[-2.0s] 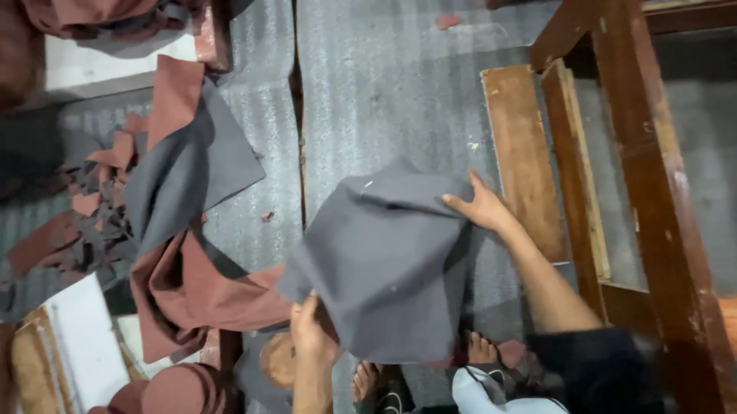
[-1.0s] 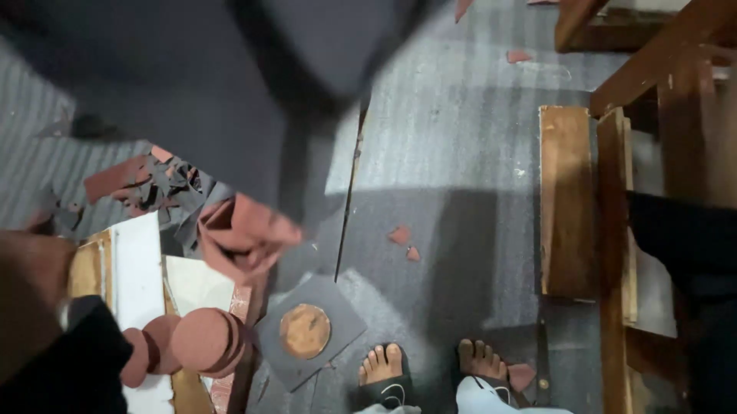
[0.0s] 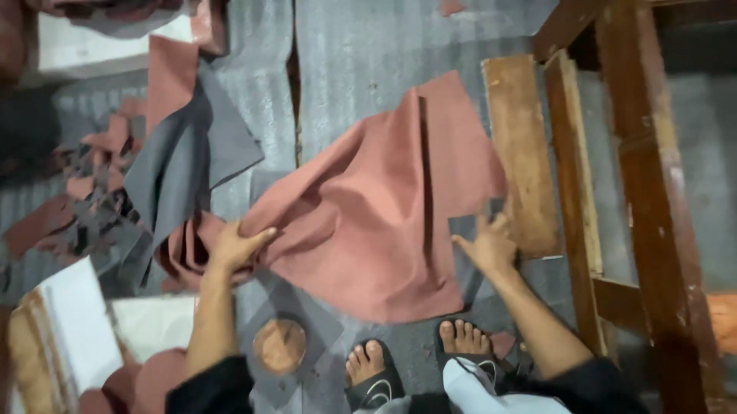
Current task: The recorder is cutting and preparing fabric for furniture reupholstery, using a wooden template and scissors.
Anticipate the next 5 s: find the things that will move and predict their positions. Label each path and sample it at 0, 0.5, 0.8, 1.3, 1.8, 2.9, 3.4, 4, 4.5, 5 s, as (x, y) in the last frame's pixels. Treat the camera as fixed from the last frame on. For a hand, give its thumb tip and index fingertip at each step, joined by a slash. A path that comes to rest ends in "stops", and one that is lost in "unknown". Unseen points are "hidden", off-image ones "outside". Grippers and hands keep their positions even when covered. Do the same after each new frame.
large red and grey fabric sheet: (322, 219) (326, 266) (327, 263) (311, 279) (303, 292) (353, 277) (398, 281) (365, 274) (345, 292) (352, 294)
left hand: (270, 232)/(247, 225) (188, 312)/(190, 287) (288, 328)/(269, 295) (308, 367)/(288, 335) (281, 373)/(276, 373) (294, 214)/(286, 201) (395, 114)/(386, 89) (338, 122)/(347, 115) (320, 165)/(331, 160) (323, 160)/(327, 154)
right hand: (462, 232)/(492, 212) (563, 228)/(579, 220) (517, 247)/(552, 220) (518, 266)/(541, 246) (581, 257)/(594, 247) (574, 256)/(574, 251) (580, 264)/(580, 255) (584, 289)/(585, 272) (525, 343)/(507, 322) (487, 355)/(479, 329)

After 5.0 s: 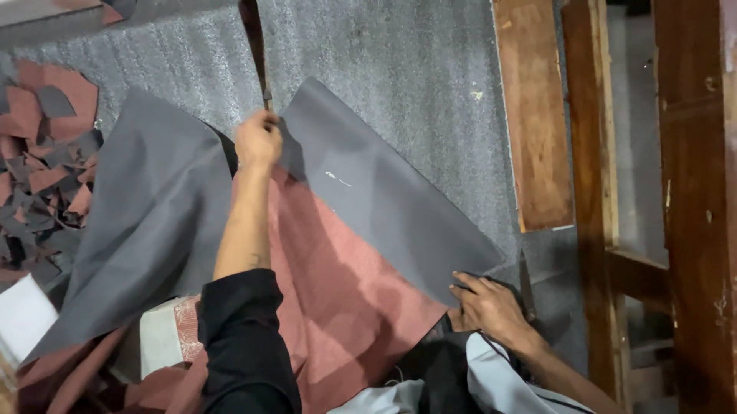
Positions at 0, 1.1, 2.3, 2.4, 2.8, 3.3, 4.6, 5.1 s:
large red and grey fabric sheet: (317, 270) (271, 248) (244, 311) stops
rectangular wooden template board: (533, 115) (533, 115) (507, 123) (501, 125) (484, 136) (434, 158) (375, 210) (362, 205)
black-handled tailor scissors: (527, 301) (527, 301) (527, 301) (527, 301) (527, 301) (527, 301) (527, 301) (525, 369)
left hand: (272, 127)/(276, 119) (412, 159)/(386, 115) (437, 328)/(413, 290) (435, 334)/(407, 296) (430, 348)/(397, 316) (424, 351)/(395, 318) (420, 360)/(398, 322) (415, 347)/(407, 325)
right hand: (461, 309)/(452, 286) (459, 300)/(467, 264) (493, 214)/(532, 187) (488, 216)/(523, 192) (490, 227)/(519, 204) (472, 268)/(493, 213) (426, 293)/(443, 245) (509, 351)/(530, 325)

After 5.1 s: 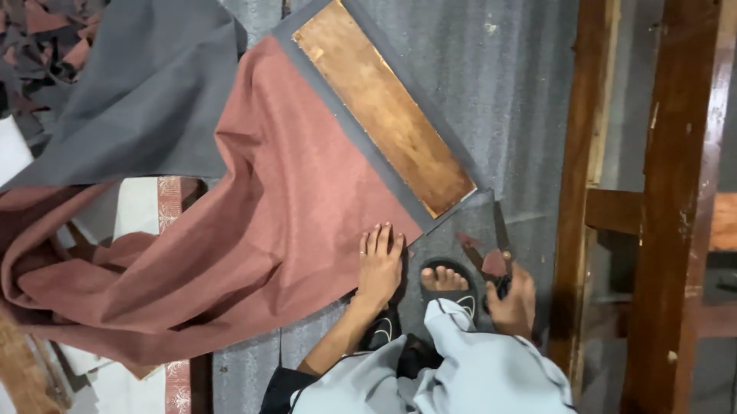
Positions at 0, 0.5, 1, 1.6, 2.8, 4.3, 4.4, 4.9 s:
large red and grey fabric sheet: (236, 213) (236, 213) (223, 211) (227, 213) (228, 214) (220, 221) (219, 224) (217, 229)
black-handled tailor scissors: (504, 253) (507, 279) (467, 293) (441, 274) (435, 267) (404, 224) (399, 219) (377, 195)
left hand: (404, 255)/(401, 234) (404, 248)/(402, 238) (398, 246)/(400, 239) (401, 250)/(402, 241) (403, 251)/(403, 245) (400, 258)/(399, 256) stops
right hand: (491, 281)/(516, 260) (505, 306)/(509, 295) (505, 350)/(503, 336) (459, 292)/(460, 300) (448, 287)/(455, 296) (412, 244)/(416, 252) (404, 235)/(410, 246) (381, 211)/(394, 225)

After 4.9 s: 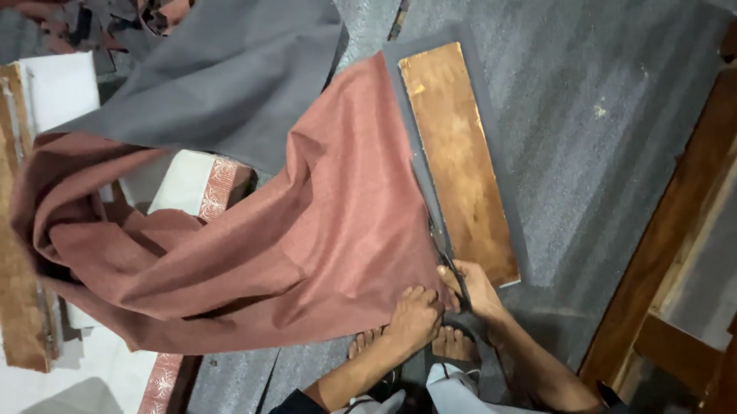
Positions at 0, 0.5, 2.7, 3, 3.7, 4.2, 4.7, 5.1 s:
large red and grey fabric sheet: (271, 219) (277, 216) hidden hidden (202, 172) stops
folded grey fabric strip with red inside: hidden hidden hidden (415, 221) (414, 145) (426, 160) (452, 160) (445, 168)
rectangular wooden template board: (458, 164) (458, 164) (458, 164) (458, 164) (458, 164) (467, 119) (627, 63) (659, 23)
black-handled tailor scissors: (447, 259) (445, 250) (396, 126) (406, 122) (568, 247) stops
right hand: (440, 268)/(448, 285) (439, 264)/(446, 281) (403, 145)/(399, 166) (398, 151)/(406, 161) (503, 202)/(536, 184) (440, 193)/(486, 146) (546, 131)/(591, 107) (473, 66)/(472, 67)

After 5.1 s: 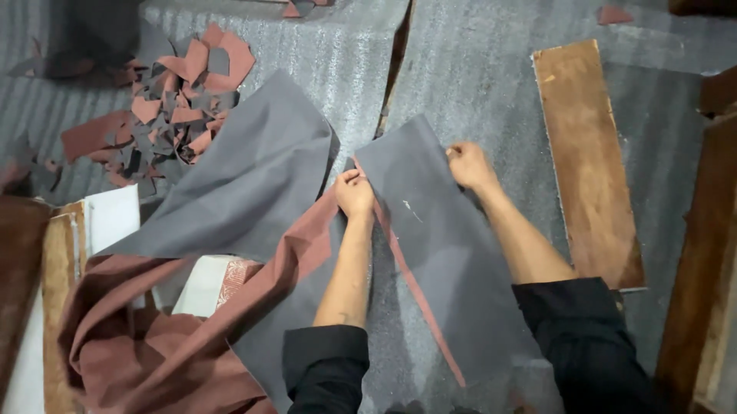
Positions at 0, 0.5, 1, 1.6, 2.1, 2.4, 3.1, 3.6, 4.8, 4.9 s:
folded grey fabric strip with red inside: (443, 253) (446, 256) (442, 262) outside outside outside (526, 351) (453, 192) (454, 207) (454, 209)
left hand: (362, 175)/(357, 173) (365, 171)/(363, 173) (367, 165)/(367, 165) (307, 347)/(309, 333) outside outside (381, 165)/(384, 144) (399, 202)/(396, 199) (410, 180)/(404, 184) (410, 179)/(403, 183)
right hand: (450, 151)/(449, 149) (443, 157)/(444, 156) (460, 188)/(465, 186) (600, 357)/(588, 322) outside outside (708, 189)/(681, 124) (516, 245)/(527, 232) (496, 183)/(501, 186) (496, 184)/(502, 187)

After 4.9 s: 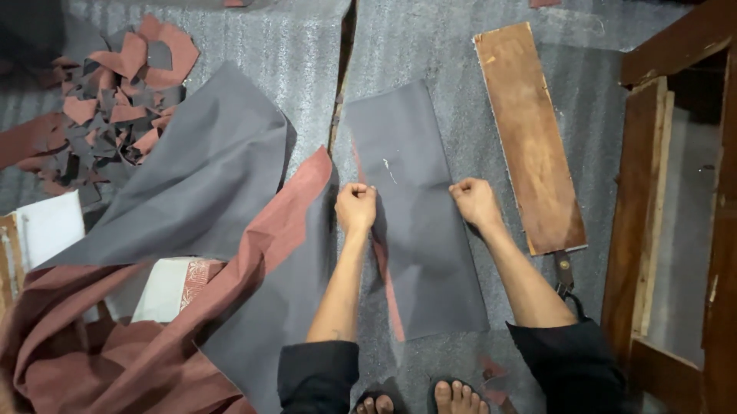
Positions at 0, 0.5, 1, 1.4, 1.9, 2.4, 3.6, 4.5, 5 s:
folded grey fabric strip with red inside: (415, 213) (412, 181) (412, 190) (410, 179) (410, 153) (411, 153) (403, 162) (402, 161) (413, 159)
left hand: (371, 188)/(366, 192) (384, 206)/(376, 207) (386, 222)/(380, 231) (392, 232)/(385, 239) (397, 232)/(386, 233) (395, 233)/(381, 232) (364, 103)/(350, 107) (358, 96)/(345, 99) (414, 108)/(385, 69)
right hand: (452, 187)/(456, 189) (462, 186)/(461, 196) (459, 205)/(465, 210) (462, 209)/(467, 214) (467, 224)/(471, 228) (465, 223)/(475, 227) (459, 247)/(475, 248) (461, 248)/(477, 252) (474, 253)/(476, 260)

